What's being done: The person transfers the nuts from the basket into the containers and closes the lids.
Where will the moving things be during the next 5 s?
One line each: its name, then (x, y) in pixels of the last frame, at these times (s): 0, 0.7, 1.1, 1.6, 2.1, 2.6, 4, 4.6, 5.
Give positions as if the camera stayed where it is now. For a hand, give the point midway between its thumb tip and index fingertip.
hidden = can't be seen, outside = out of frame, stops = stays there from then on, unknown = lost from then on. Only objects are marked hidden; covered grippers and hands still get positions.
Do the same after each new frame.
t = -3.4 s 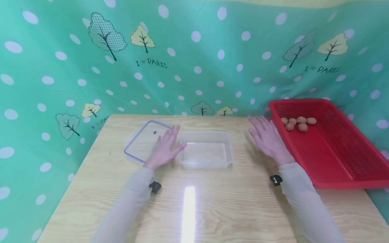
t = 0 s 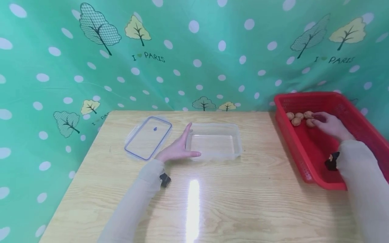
brown walnut: (311, 123) (311, 123) (307, 125) (308, 119) (304, 114) (303, 109) (268, 110) (244, 124) (237, 128)
right hand: (313, 117) (311, 120) (303, 122) (308, 119) (305, 114) (305, 108) (268, 108) (244, 121) (236, 126)

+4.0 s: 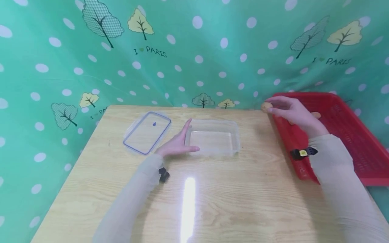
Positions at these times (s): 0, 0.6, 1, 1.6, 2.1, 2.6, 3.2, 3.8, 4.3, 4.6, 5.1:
brown walnut: (267, 107) (243, 120) (236, 125) (223, 129) (214, 131) (203, 135) (194, 141) (194, 145) stops
right hand: (267, 105) (243, 118) (235, 123) (221, 129) (212, 130) (200, 135) (191, 141) (193, 145) (193, 142) (195, 139) (201, 138)

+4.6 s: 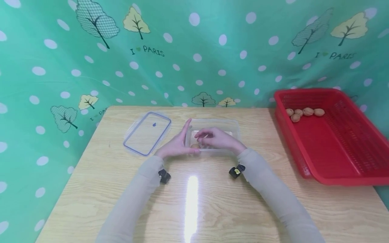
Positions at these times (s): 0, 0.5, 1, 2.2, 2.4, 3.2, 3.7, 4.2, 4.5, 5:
right hand: (195, 140) (201, 138) (211, 132) (241, 114) (249, 112) (276, 106) (288, 107) (295, 107) (295, 110) (304, 112)

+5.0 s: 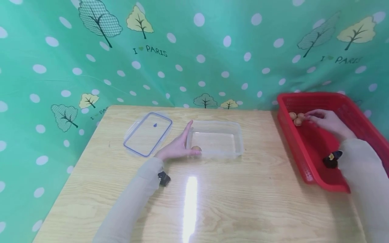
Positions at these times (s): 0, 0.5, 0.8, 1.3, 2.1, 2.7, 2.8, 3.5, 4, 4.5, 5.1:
brown walnut: (322, 117) (322, 117) (322, 117) (322, 117) (319, 123) (308, 124) (307, 125) (306, 121) (305, 117) (301, 118) (294, 120)
right hand: (307, 116) (325, 118) (326, 114) (324, 116) (319, 120) (312, 123) (311, 123) (308, 121) (307, 119) (304, 118) (297, 120)

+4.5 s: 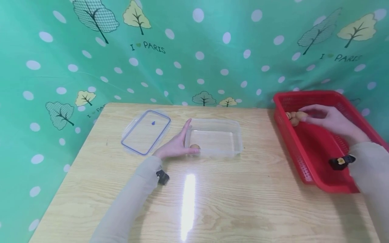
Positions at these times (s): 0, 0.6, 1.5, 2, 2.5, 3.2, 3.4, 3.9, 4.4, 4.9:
brown walnut: (301, 116) (294, 118) (281, 115) (275, 116) (262, 124) (244, 132) (239, 134) (224, 138) (213, 140) (206, 139)
right hand: (303, 116) (296, 118) (281, 114) (273, 116) (261, 124) (242, 132) (237, 134) (221, 138) (210, 140) (203, 140)

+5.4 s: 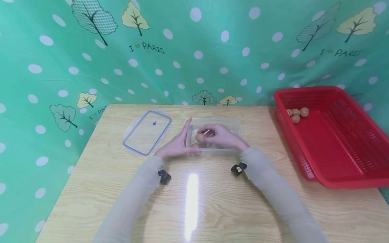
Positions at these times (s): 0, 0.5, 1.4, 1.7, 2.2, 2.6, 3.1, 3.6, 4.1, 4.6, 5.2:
right hand: (197, 137) (190, 136) (191, 138) (191, 138) (191, 136) (196, 133) (205, 133) (212, 129) (219, 126) (230, 122) (250, 115)

